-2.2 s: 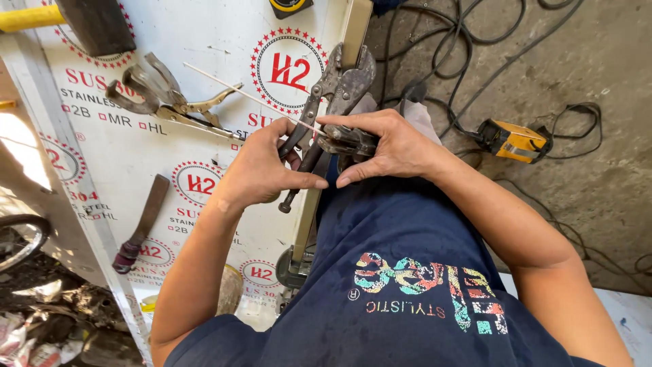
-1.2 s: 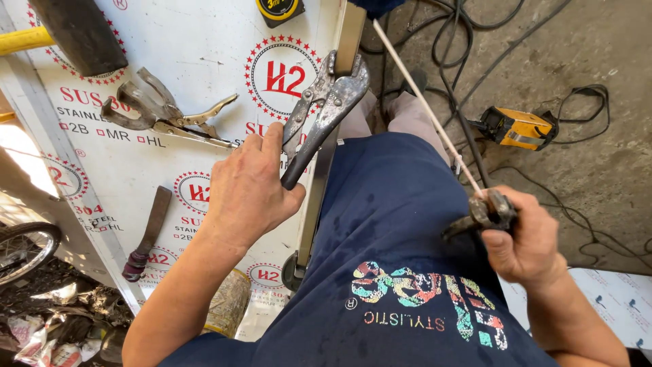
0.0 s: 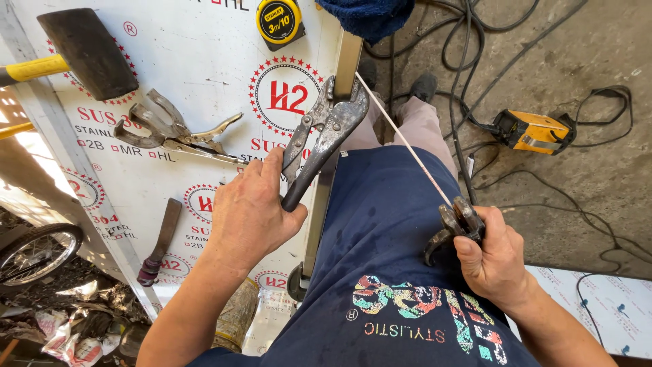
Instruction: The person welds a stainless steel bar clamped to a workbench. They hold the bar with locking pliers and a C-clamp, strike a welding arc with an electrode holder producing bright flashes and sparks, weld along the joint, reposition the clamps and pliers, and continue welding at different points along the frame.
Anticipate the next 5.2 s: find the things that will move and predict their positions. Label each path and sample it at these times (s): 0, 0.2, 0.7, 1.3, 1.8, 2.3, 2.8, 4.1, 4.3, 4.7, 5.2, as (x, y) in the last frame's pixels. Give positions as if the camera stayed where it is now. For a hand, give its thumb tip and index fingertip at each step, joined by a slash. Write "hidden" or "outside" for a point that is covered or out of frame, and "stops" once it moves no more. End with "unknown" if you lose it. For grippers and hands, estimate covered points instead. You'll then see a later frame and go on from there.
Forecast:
black electrode holder with welding rod: (461, 225) (459, 226) (454, 232) (451, 231) (452, 231) (453, 230) (455, 232) (466, 230) (472, 237) (463, 249) (457, 246)
dark steel curved-jaw locking pliers: (322, 135) (323, 136) (319, 140) (321, 140) (321, 141) (320, 141) (320, 141) (320, 144) (321, 143) (311, 162) (313, 166)
left hand: (298, 206)/(277, 152) (298, 207)/(277, 152) (297, 207)/(276, 154) (297, 209)/(276, 155) (296, 209)/(276, 156) (295, 209)/(276, 157) (296, 210)/(276, 155) (296, 209)/(276, 157) (292, 206)/(272, 153) (286, 228)/(263, 172) (293, 227)/(276, 182)
right hand: (455, 237)/(465, 214) (455, 238)/(464, 214) (450, 243)/(461, 220) (449, 244)/(458, 221) (450, 244)/(459, 221) (449, 243)/(459, 221) (452, 246)/(463, 221) (460, 244)/(470, 221) (467, 251)/(476, 226) (458, 262)/(468, 237) (451, 261)/(463, 236)

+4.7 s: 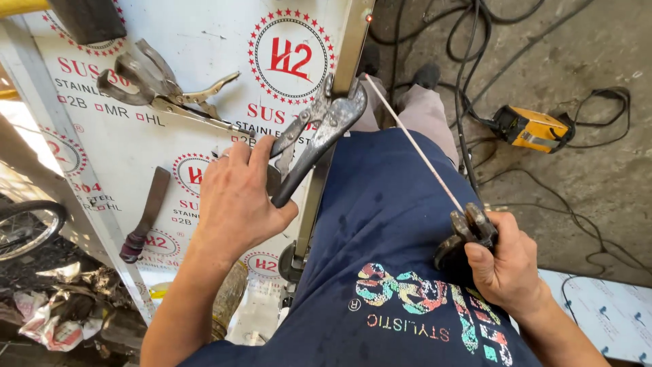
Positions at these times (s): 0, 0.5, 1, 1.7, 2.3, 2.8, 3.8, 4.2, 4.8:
black electrode holder with welding rod: (473, 230) (467, 227) (469, 225) (463, 220) (461, 216) (459, 216) (456, 214) (464, 218) (473, 216)
dark steel curved-jaw locking pliers: (319, 131) (321, 135) (329, 126) (331, 122) (328, 122) (327, 121) (327, 125) stops
left hand: (289, 200)/(268, 138) (295, 199)/(280, 151) (309, 194)/(281, 135) (308, 186)/(287, 131) (306, 189)/(286, 135) (305, 189)/(287, 134) (303, 192)/(286, 137) (306, 192)/(286, 137) (302, 195)/(283, 140)
right hand: (467, 243)/(478, 219) (460, 241)/(473, 218) (461, 241)/(475, 218) (456, 235)/(469, 212) (454, 231)/(469, 209) (452, 232)/(467, 211) (450, 229)/(464, 208) (458, 231)/(472, 209) (466, 233)/(478, 208)

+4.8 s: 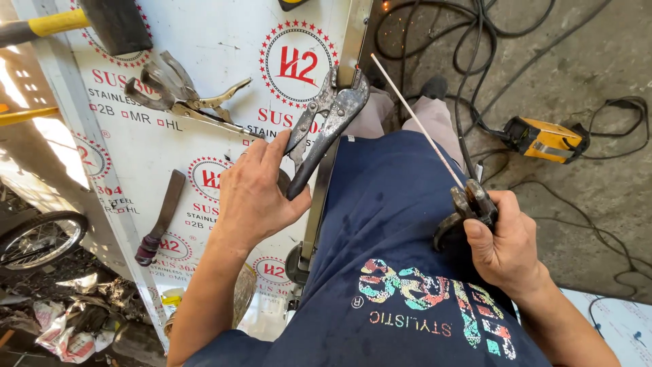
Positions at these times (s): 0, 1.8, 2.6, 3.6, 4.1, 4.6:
black electrode holder with welding rod: (473, 206) (573, 204) (566, 196) (517, 185) (301, 208) (305, 203)
dark steel curved-jaw locking pliers: (326, 120) (265, 152) stops
blue cloth rag: hidden hidden (351, 47) (334, 22) (325, 9) (325, 9)
right hand: (466, 221)/(478, 199) (582, 221)/(563, 184) (571, 220)/(557, 184) (511, 213)/(517, 166) unknown

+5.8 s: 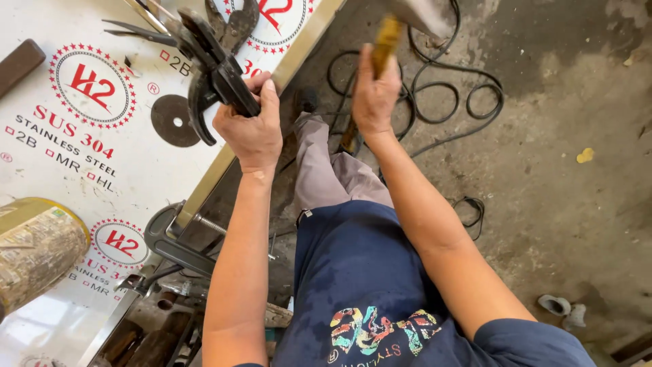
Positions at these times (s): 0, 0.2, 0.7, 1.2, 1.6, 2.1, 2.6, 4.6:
black electrode holder with welding rod: (222, 73) (222, 72) (223, 72) (223, 73) (223, 78) (208, 70) (192, 37) (214, 55)
steel hammer with worn yellow handle: (387, 43) (400, 37) (384, 42) (383, 41) (391, 26) (388, 26) (369, 33) hidden
left hand: (267, 83)/(263, 75) (264, 80)/(261, 73) (262, 77)/(258, 70) (261, 74)/(256, 63) (265, 74)/(260, 64) (266, 61)/(260, 70) (260, 44)/(257, 65) (253, 42)/(243, 26)
right hand: (376, 52)/(374, 65) (367, 44)/(366, 58) (367, 47)/(366, 62) (365, 55)/(365, 69) (371, 39)/(371, 55) (368, 36)/(365, 49) (355, 27)/(359, 28) unknown

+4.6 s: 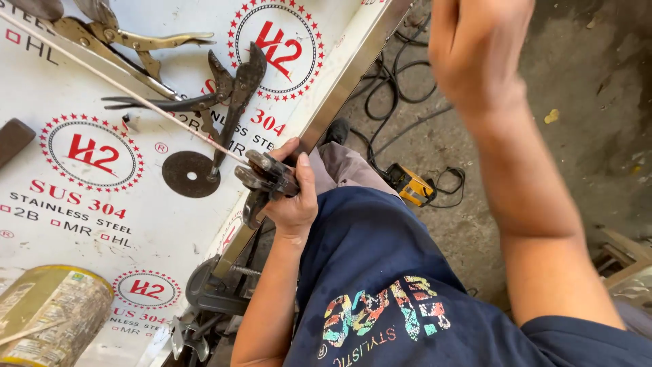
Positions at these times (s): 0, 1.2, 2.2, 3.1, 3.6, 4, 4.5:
black electrode holder with welding rod: (270, 177) (473, 210) (429, 209) (428, 205) (431, 203) stops
left hand: (303, 156)/(291, 142) (421, 221)/(430, 197) (422, 217)/(431, 200) (420, 210)/(430, 198) (424, 208)/(433, 195) stops

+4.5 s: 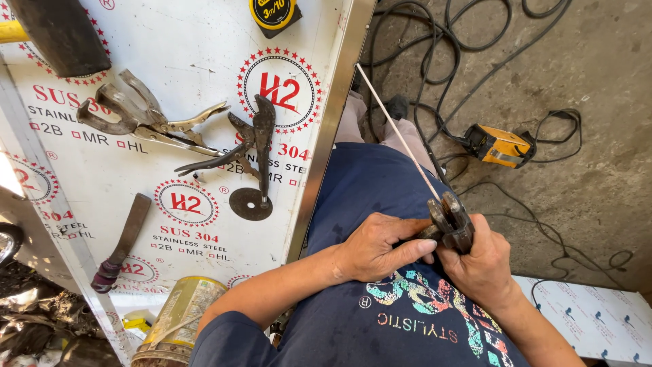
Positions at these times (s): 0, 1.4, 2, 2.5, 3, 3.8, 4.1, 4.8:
black electrode holder with welding rod: (450, 223) (449, 220) (440, 224) (422, 243) (437, 247) (439, 249) (442, 246) (440, 253)
left hand: (429, 245)/(444, 222) (429, 244)/(443, 218) (428, 255)/(432, 224) (410, 271)/(413, 262) (427, 276)/(430, 257) (436, 276)/(442, 265) (439, 278)/(446, 267) (440, 280)/(442, 270)
right hand: (438, 236)/(458, 230) (434, 234)/(451, 223) (436, 236)/(447, 214) unknown

